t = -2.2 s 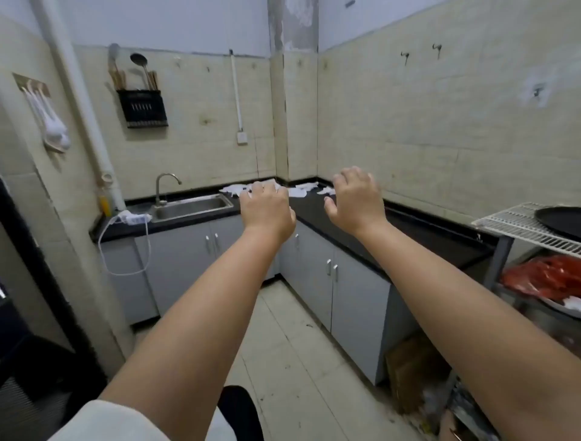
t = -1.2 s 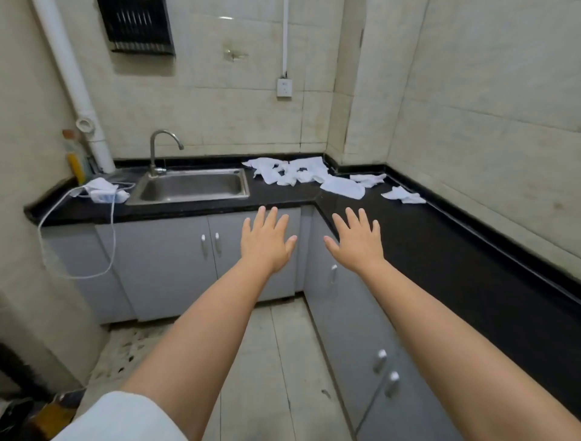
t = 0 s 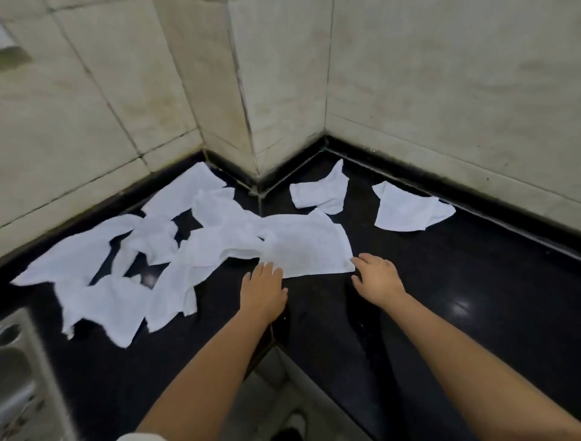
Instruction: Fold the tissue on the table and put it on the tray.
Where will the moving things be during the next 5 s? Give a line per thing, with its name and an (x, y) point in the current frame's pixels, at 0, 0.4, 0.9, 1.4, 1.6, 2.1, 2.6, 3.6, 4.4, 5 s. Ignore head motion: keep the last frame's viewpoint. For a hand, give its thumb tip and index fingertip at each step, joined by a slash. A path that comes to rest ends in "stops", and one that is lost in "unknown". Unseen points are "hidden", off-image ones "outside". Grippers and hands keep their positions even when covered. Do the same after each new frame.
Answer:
white tissue: (304, 244) (307, 250) (376, 217) (462, 393) (460, 412) (462, 401) (464, 397) (442, 367) (420, 340) (398, 331)
left hand: (286, 283)/(280, 264) (268, 297)/(273, 286) (356, 178)/(358, 175) (398, 370)/(385, 368) (408, 357)/(401, 359) (423, 325)/(419, 324) (422, 320)/(421, 320) (434, 356)/(439, 331) (395, 312)/(404, 285) (359, 335)/(363, 324)
right hand: (354, 273)/(351, 256) (359, 269)/(349, 265) (464, 196)/(456, 194) outside outside (555, 436)/(543, 425) (561, 426)/(542, 409) (496, 440)/outside (447, 349)/(448, 355) (393, 383)/(388, 368)

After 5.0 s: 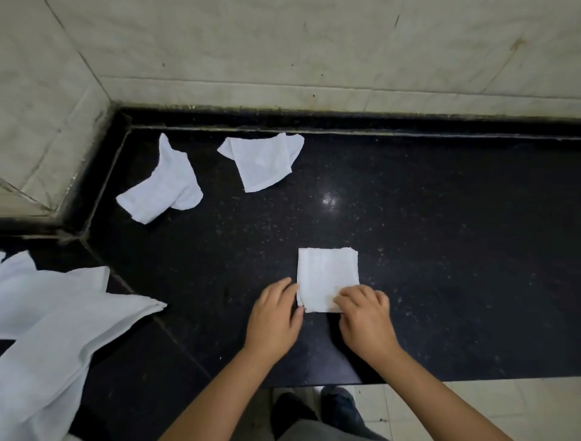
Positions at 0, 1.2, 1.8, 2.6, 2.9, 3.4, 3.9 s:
white tissue: (328, 278) (487, 319) outside outside outside outside hidden
left hand: (301, 309)/(296, 293) (464, 308)/(458, 304) outside outside outside outside outside
right hand: (348, 322)/(338, 313) (522, 317)/(502, 308) outside outside outside outside outside

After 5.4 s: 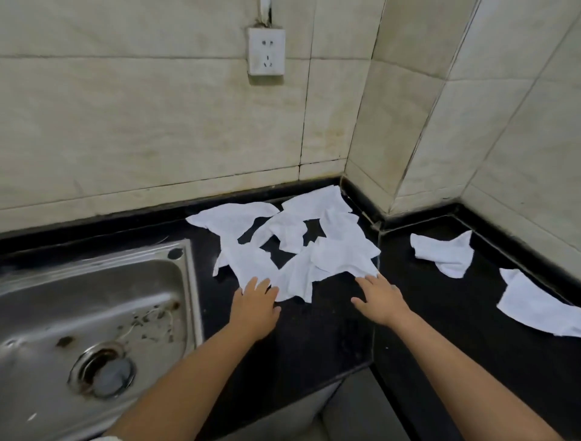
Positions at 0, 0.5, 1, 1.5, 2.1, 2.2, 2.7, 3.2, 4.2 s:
white tissue: (343, 257) (337, 260) (383, 311) outside outside outside outside outside outside
left hand: (279, 302)/(276, 281) (324, 278)/(320, 267) (387, 265)/(389, 268) (545, 304)/(522, 307) (493, 402)/(492, 404) (497, 394)/(493, 396) (490, 385)/(494, 384) (558, 359)/(545, 360) outside/(556, 437)
right hand: (352, 296)/(357, 278) (373, 270)/(373, 277) (447, 292)/(446, 295) outside outside outside outside outside outside

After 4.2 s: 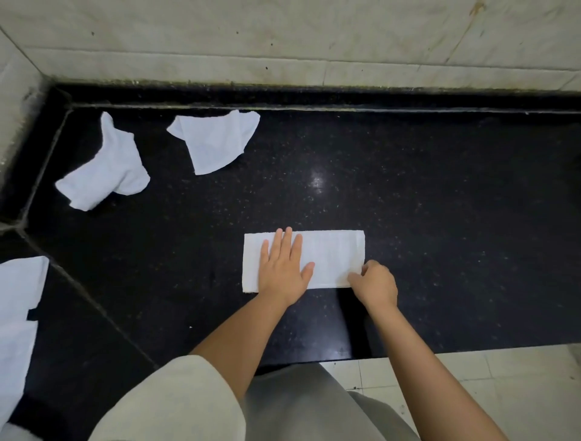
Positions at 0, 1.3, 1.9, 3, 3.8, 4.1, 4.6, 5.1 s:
white tissue: (307, 260) (263, 253) outside outside outside outside outside hidden
left hand: (309, 257)/(296, 228) (263, 298)/(252, 284) (503, 294)/(538, 291) outside outside outside outside unknown
right hand: (357, 274)/(359, 279) (295, 273)/(297, 283) outside outside outside outside outside outside

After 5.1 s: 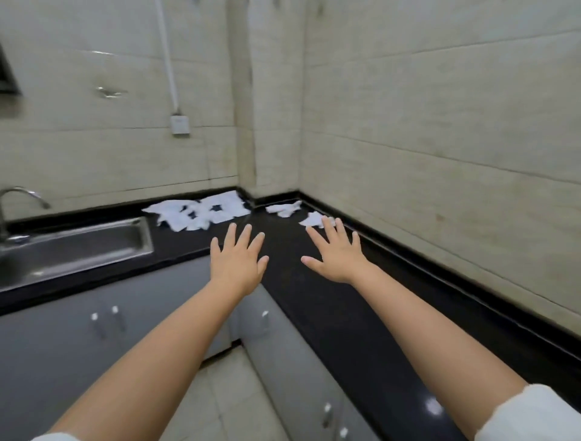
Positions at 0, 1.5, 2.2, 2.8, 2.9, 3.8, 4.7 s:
white tissue: (200, 221) (202, 223) (233, 202) (267, 249) (263, 256) (277, 269) (291, 265)
left hand: (267, 251)/(261, 227) (196, 222)/(192, 226) (220, 185)/(221, 191) (245, 241)/(240, 238) (240, 249)/(238, 252) (275, 243)/(278, 245) (259, 253)/(267, 253)
right hand: (302, 256)/(307, 226) (209, 225)/(209, 221) (253, 190)/(256, 190) (270, 269)/(267, 271) (265, 273)/(263, 267) (301, 263)/(303, 265) (295, 273)/(300, 279)

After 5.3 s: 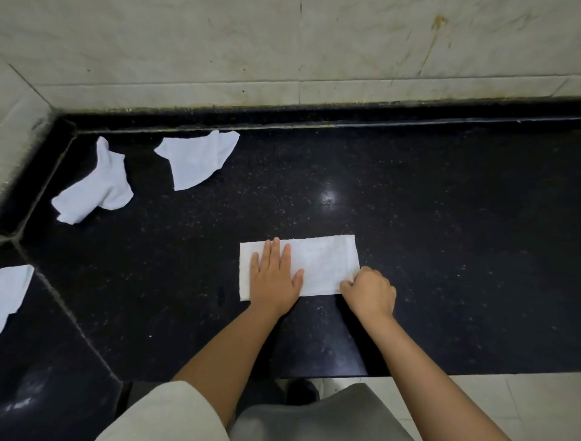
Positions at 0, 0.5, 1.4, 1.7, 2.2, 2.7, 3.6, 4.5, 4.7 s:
white tissue: (302, 266) (268, 259) (264, 268) (332, 278) outside outside outside outside outside
left hand: (301, 265)/(283, 240) (213, 271)/(204, 253) (256, 299)/(252, 290) (295, 289)/(290, 292) outside outside outside outside outside
right hand: (353, 279)/(357, 284) (255, 277)/(252, 276) (290, 284)/(284, 279) (358, 284)/(347, 277) outside outside outside outside outside

